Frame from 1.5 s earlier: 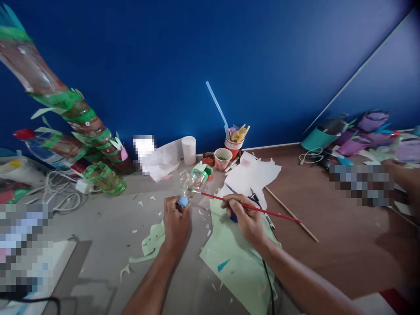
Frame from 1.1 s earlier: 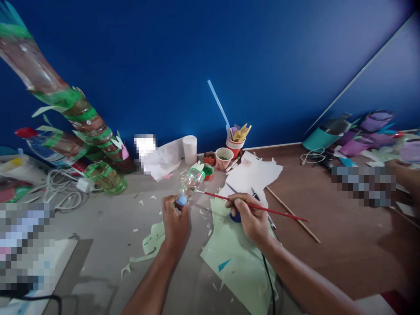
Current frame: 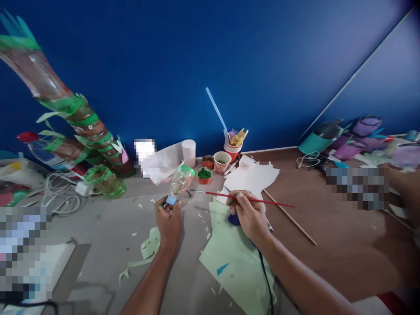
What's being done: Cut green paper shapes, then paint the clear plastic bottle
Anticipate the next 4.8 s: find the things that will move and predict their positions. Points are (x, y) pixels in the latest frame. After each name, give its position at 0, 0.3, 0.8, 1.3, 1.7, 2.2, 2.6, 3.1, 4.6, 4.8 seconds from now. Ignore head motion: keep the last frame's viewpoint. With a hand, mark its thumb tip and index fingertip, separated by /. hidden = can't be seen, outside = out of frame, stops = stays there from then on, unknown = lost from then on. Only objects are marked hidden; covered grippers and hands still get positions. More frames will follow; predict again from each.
long red paintbrush: (244, 199) (248, 192) (246, 182) (227, 166) (232, 158) (236, 156) (241, 189) (234, 201) (234, 207) (233, 206)
left hand: (179, 201)/(170, 200) (174, 197)/(169, 197) (169, 197)/(169, 199) (170, 197)/(171, 200) (170, 197)/(172, 201) (171, 197)/(173, 202) (178, 198)/(174, 198) (186, 202)/(176, 199) (179, 197)/(178, 200) (177, 197)/(179, 202)
right hand: (238, 194)/(231, 196) (240, 187)/(234, 187) (231, 177)/(225, 177) (218, 167)/(215, 175) (217, 162)/(215, 171) (222, 158)/(220, 166) (233, 184)/(226, 187) (223, 198)/(215, 200) (221, 203)/(212, 203) (221, 203)/(212, 203)

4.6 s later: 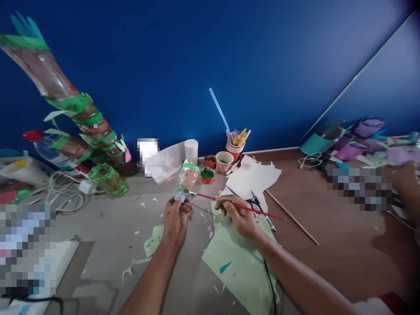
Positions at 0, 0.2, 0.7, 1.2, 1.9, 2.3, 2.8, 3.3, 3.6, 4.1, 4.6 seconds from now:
small clear plastic bottle with blue cap and green rim: (188, 179) (188, 178) (183, 179) (178, 180) (176, 179) (178, 179) (183, 179) (189, 181) (191, 181) (194, 182) (196, 183)
long red paintbrush: (238, 206) (236, 205) (236, 205) (236, 203) (243, 198) (258, 193) (244, 204) (240, 212) (241, 213) (243, 217) (239, 218)
left hand: (182, 196)/(181, 199) (180, 196)/(181, 201) (177, 197)/(179, 203) (180, 198)/(185, 200) (175, 198)/(182, 200) (174, 195)/(182, 200) (184, 197)/(179, 199) (190, 202)/(179, 200) (190, 204)/(179, 200) (190, 207)/(186, 202) (189, 210)/(189, 202)
right hand: (224, 202)/(215, 202) (224, 202)/(215, 202) (225, 202)/(216, 203) (227, 200)/(218, 201) (232, 193)/(225, 193) (249, 186)/(242, 182) (236, 201)/(227, 200) (227, 208)/(218, 209) (227, 209)/(218, 209) (227, 210)/(217, 207) (224, 213)/(214, 210)

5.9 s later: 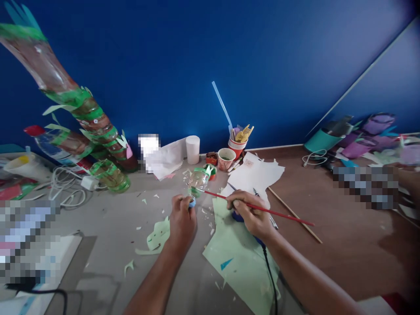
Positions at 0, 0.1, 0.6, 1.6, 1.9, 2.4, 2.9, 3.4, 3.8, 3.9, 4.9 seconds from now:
small clear plastic bottle with blue cap and green rim: (198, 182) (199, 182) (198, 182) (195, 180) (194, 179) (192, 178) (191, 178) (191, 176) (186, 176) (186, 176) (178, 178)
long red paintbrush: (254, 207) (251, 204) (256, 199) (255, 202) (255, 203) (253, 204) (254, 205) (248, 208) stops
right hand: (235, 201)/(226, 203) (233, 198)/(225, 200) (239, 194)/(232, 197) (238, 197)/(229, 199) (239, 197)/(229, 199) (237, 199)/(227, 202) (236, 201)/(226, 204) (233, 204)/(223, 207) (234, 201)/(224, 203) (234, 201)/(224, 203) (231, 195)/(222, 192)

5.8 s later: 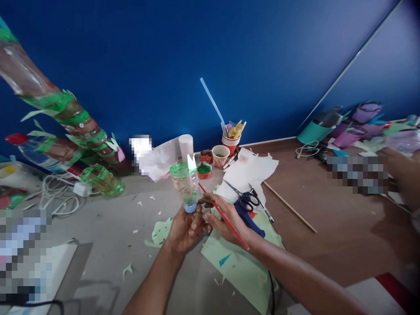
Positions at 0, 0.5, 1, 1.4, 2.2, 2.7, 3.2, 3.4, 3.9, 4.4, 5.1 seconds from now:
small clear plastic bottle with blue cap and green rim: (186, 184) (191, 185) (198, 185) (198, 184) (187, 180) (183, 179) (187, 179) (187, 179) (186, 178) (179, 176) (178, 177)
long red paintbrush: (222, 214) (220, 210) (228, 208) (224, 207) (251, 210) (249, 211) (243, 211) (247, 212) (252, 207) (243, 195) (253, 149)
left hand: (191, 201)/(200, 211) (189, 199)/(203, 211) (192, 203)/(208, 211) (201, 206)/(206, 211) (188, 200)/(193, 201) (182, 198)/(187, 200) (187, 199)/(188, 202) (186, 199)/(188, 201) (185, 198)/(187, 200) (180, 195)/(180, 200) (179, 194)/(180, 199)
right hand: (206, 214)/(201, 195) (203, 213)/(200, 193) (204, 210)/(204, 194) (205, 209)/(205, 191) (240, 201)/(227, 196) (240, 206)/(222, 202) (232, 205)/(218, 203) (234, 205)/(219, 203) (239, 198)/(228, 192) (230, 188)/(223, 185) (235, 148)/(230, 149)

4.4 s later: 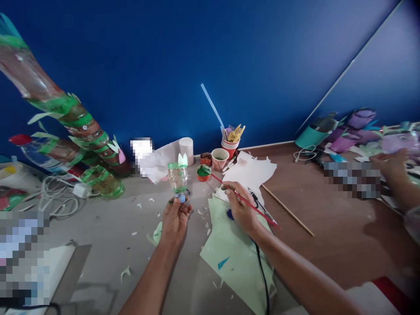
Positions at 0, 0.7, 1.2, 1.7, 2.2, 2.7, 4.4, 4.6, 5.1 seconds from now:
long red paintbrush: (241, 198) (251, 153) (247, 141) (244, 133) (242, 125) hidden hidden (232, 133) (245, 128)
right hand: (228, 190)/(222, 187) (234, 151)/(229, 152) unknown

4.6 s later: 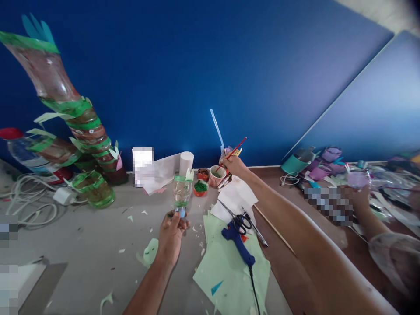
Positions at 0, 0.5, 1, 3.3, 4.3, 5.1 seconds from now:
long red paintbrush: (232, 154) (244, 151) (252, 152) (216, 149) (240, 206) (241, 209)
right hand: (220, 164)/(219, 168) (231, 154)/(233, 162) (231, 161)/(234, 168) (207, 153)/(208, 151) (227, 202)/(220, 205) (231, 204)/(223, 206)

